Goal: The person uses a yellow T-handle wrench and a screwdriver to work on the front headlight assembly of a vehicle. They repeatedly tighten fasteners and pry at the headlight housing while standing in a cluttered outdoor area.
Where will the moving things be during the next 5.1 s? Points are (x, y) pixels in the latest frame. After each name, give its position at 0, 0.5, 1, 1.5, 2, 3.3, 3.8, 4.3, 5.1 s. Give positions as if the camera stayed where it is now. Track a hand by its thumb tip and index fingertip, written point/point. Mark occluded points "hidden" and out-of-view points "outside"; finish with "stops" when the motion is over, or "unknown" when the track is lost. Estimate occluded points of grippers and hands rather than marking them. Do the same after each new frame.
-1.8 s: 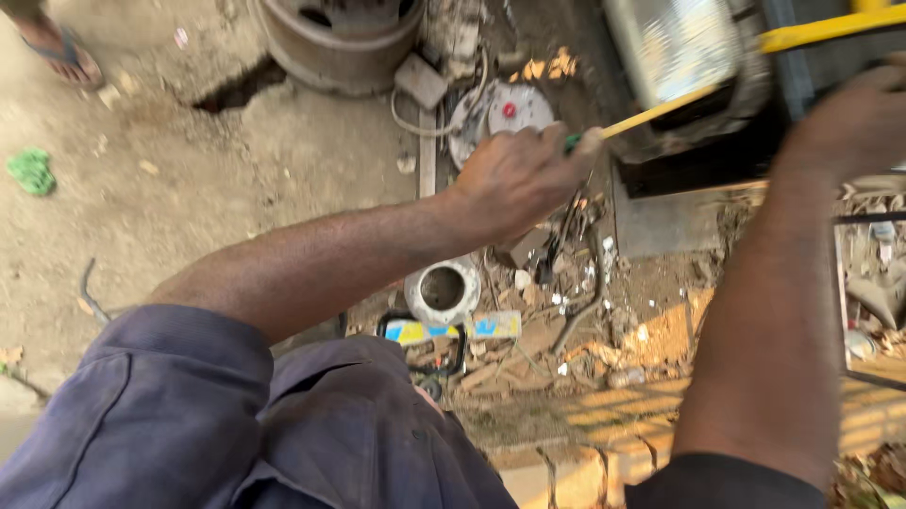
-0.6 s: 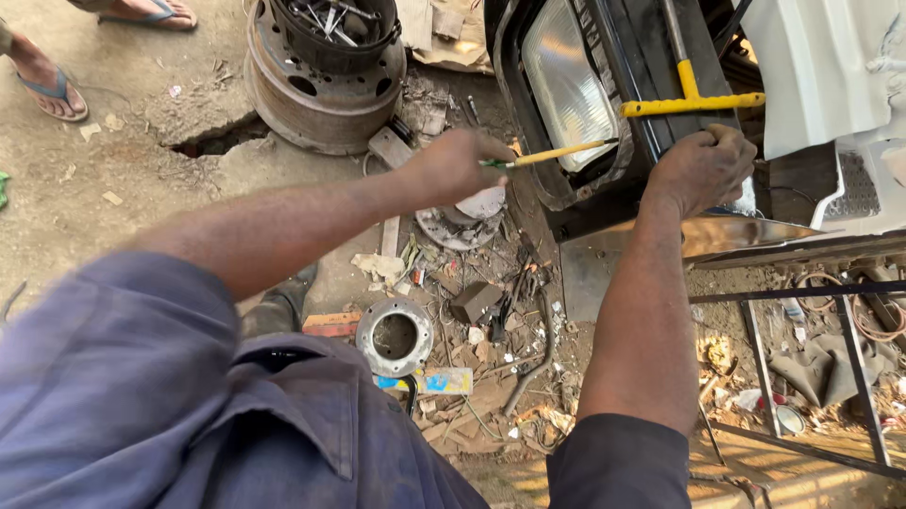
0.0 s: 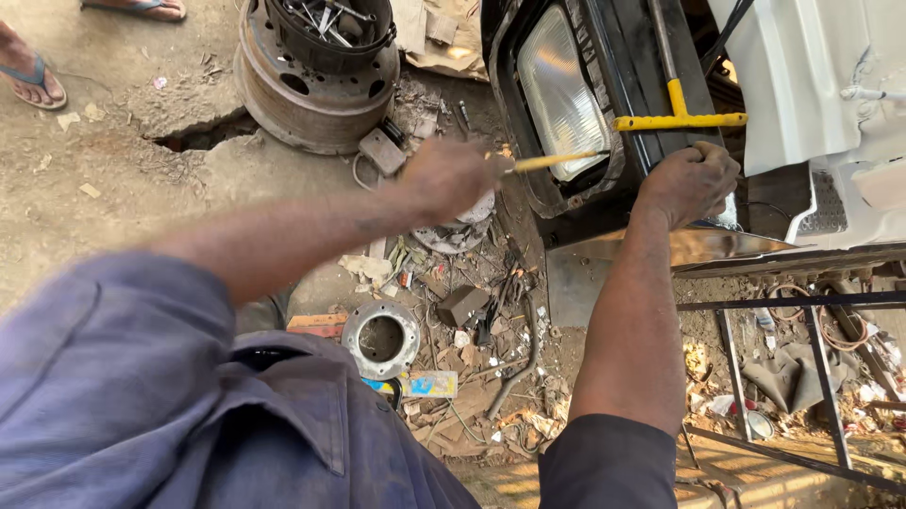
screwdriver with green handle and yellow shaft: (535, 163) (529, 176) (538, 159) (532, 155) (532, 180) (415, 81) (425, 88) (432, 113) (436, 112)
left hand: (478, 172)/(500, 166) (496, 181)/(504, 170) (489, 187)/(505, 171) (482, 179)/(497, 164) (505, 192)/(507, 179) (383, 104)/(388, 97) (386, 103)/(393, 98) (397, 116)/(400, 110) (391, 123)/(395, 121)
right hand: (694, 158)/(690, 148) (691, 156)/(690, 146) (690, 158)/(689, 148) (695, 156)/(690, 147) (697, 157)/(690, 149) (736, 220)/(735, 214) (479, 144)/(484, 141) (511, 95)/(509, 88) (494, 113)/(496, 114)

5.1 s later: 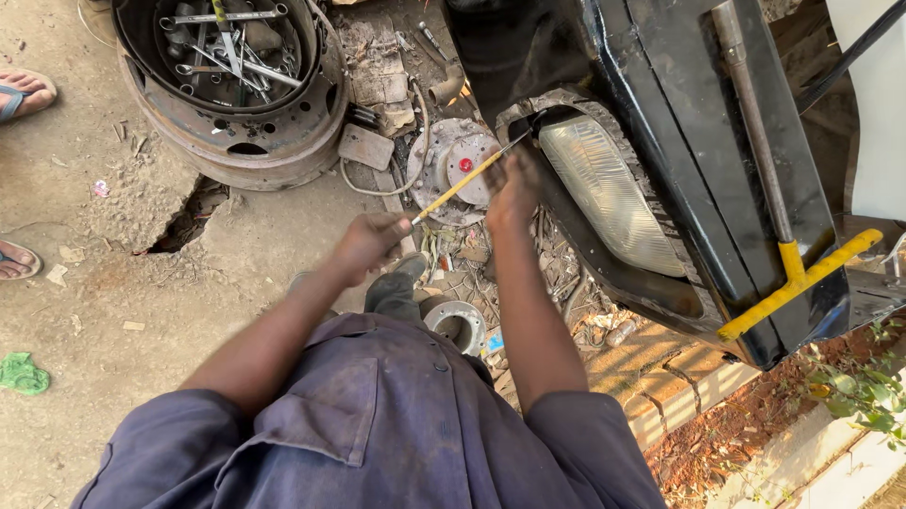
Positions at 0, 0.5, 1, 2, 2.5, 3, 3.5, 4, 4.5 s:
left hand: (410, 237)/(409, 223) (402, 217)/(396, 213) (405, 219)/(397, 224) (413, 217)/(413, 215) (409, 217)/(416, 238) (407, 212)/(410, 234) (413, 220)/(415, 239) (406, 210)/(405, 230) (414, 222)/(406, 233)
right hand: (510, 156)/(509, 145) (448, 180)/(444, 167) (452, 177)/(447, 168) (465, 163)/(456, 159) (469, 173)/(459, 167) (470, 165)/(462, 165) (474, 163)/(469, 160) (475, 154)/(468, 155) (477, 147)/(469, 147)

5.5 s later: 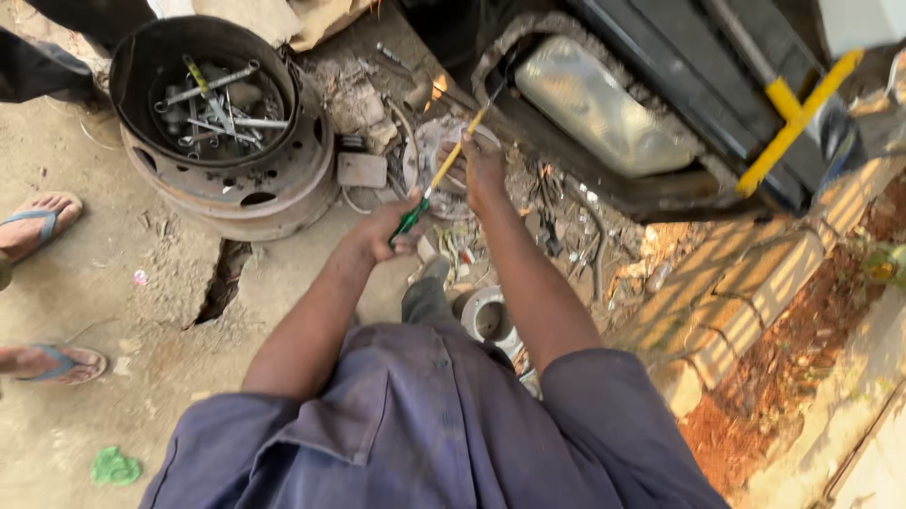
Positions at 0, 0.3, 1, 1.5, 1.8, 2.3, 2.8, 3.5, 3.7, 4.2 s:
screwdriver with green handle and yellow shaft: (443, 170) (418, 172) (391, 291) (505, 360) (593, 393) (615, 426) (530, 348) (386, 252) (391, 214) (435, 130)
black rectangular headlight bezel: hidden (617, 490) (617, 490) (617, 490) (617, 490) (615, 488) (588, 446) (530, 286) (546, 228) (594, 136)
left hand: (415, 191)/(423, 212) (390, 215)/(390, 210) (376, 306)/(363, 302) (489, 379)/(485, 368) (582, 412)/(579, 398) (621, 446)/(621, 428) (530, 380)/(509, 385) (414, 261)/(415, 264) (422, 222)/(419, 219) (459, 131)/(452, 127)
right hand: (462, 131)/(454, 131) (473, 300)/(468, 298) (470, 476)/(470, 466) outside outside outside (565, 506)/(584, 499) (589, 353)/(630, 352) (614, 293)/(669, 290) (650, 216)/(727, 216)

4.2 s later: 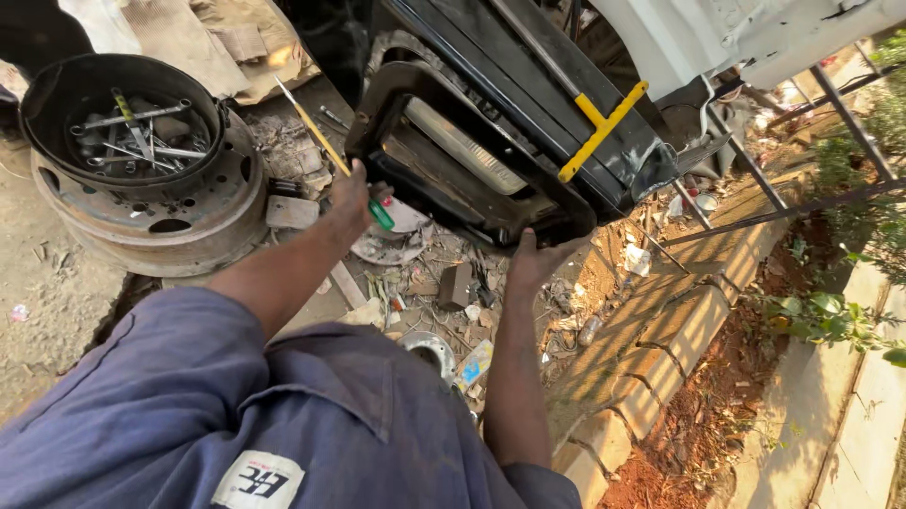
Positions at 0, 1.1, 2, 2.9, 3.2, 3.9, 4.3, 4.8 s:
screwdriver with green handle and yellow shaft: (334, 156) (384, 168) (400, 171) (366, 157) (363, 151) (357, 145) (362, 147) (352, 155)
black rectangular headlight bezel: (467, 158) (465, 169) (481, 175) (434, 165) (426, 160) (433, 149) (428, 142) (422, 151)
left hand: (356, 156)/(354, 156) (407, 150)/(408, 165) (432, 154)/(421, 179) (395, 143)/(400, 168) (391, 138)/(395, 156) (384, 132)/(387, 153) (381, 129)/(389, 149) (374, 134)/(378, 140)
right hand: (527, 234)/(592, 234) (527, 258)/(561, 248) outside (516, 258)/(522, 258) (513, 244)/(518, 241) (512, 241)/(515, 242) (502, 230)/(524, 239) (494, 238)/(508, 237)

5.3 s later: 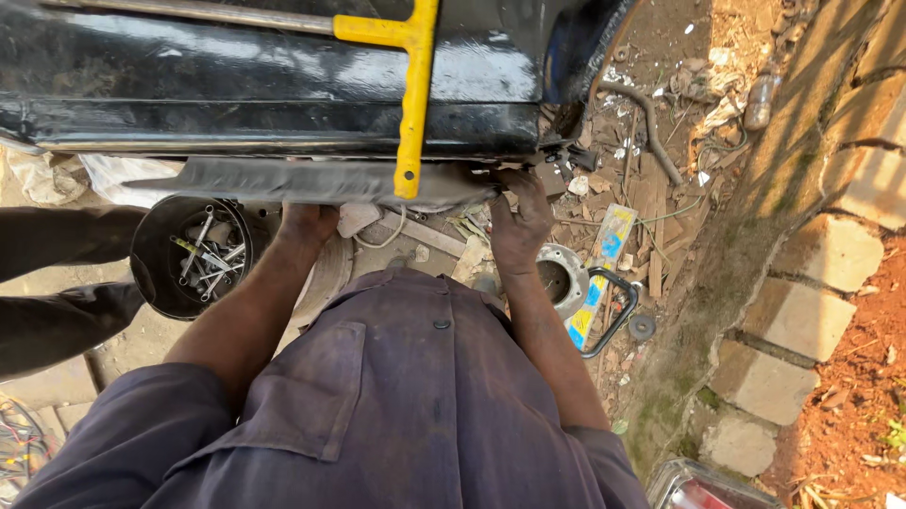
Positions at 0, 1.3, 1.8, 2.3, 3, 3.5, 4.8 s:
screwdriver with green handle and yellow shaft: hidden (381, 167) (360, 144) (353, 160) (352, 182) (365, 178) (387, 174)
black rectangular headlight bezel: (326, 180) (440, 110) (377, 76) (403, 89) (439, 131) (448, 128) (462, 121)
left hand: (304, 155)/(319, 153) (373, 132)/(386, 143) (371, 109)/(379, 124) (347, 121)/(357, 131) (347, 141)/(366, 146) (364, 143)/(373, 147) (382, 139)/(384, 160)
right hand: (493, 189)/(503, 176) (531, 75)/(512, 84) unknown

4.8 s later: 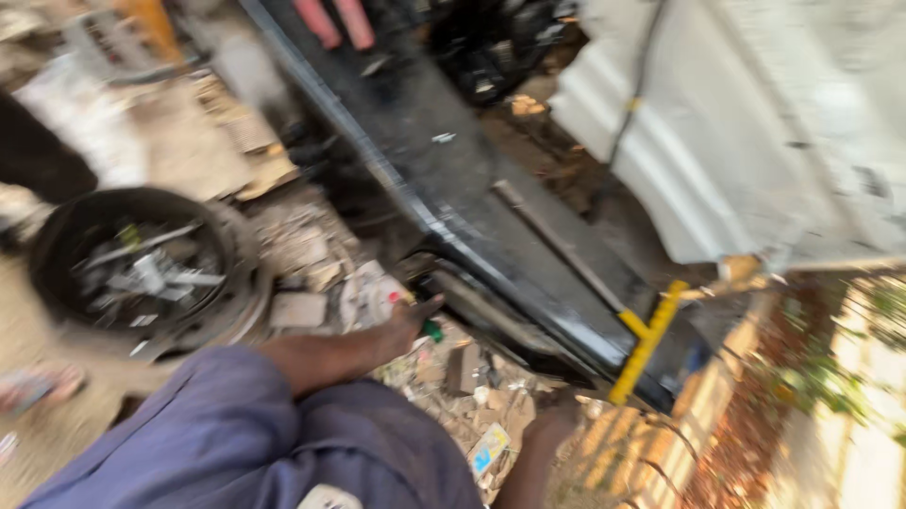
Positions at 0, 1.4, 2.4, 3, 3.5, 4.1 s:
black rectangular headlight bezel: (498, 322) (501, 328) (492, 304) (496, 296) (502, 300) (515, 333)
small dark screw: (374, 66) hidden hidden (401, 260) (401, 276) (393, 283)
left hand: (441, 296)/(418, 304) (436, 305)/(435, 312) unknown
right hand: (573, 391)/(559, 386) (426, 296)/(408, 300) (423, 277)/(407, 290) (428, 276)/(407, 293) (425, 271)/(402, 291) (437, 275)/(405, 284)

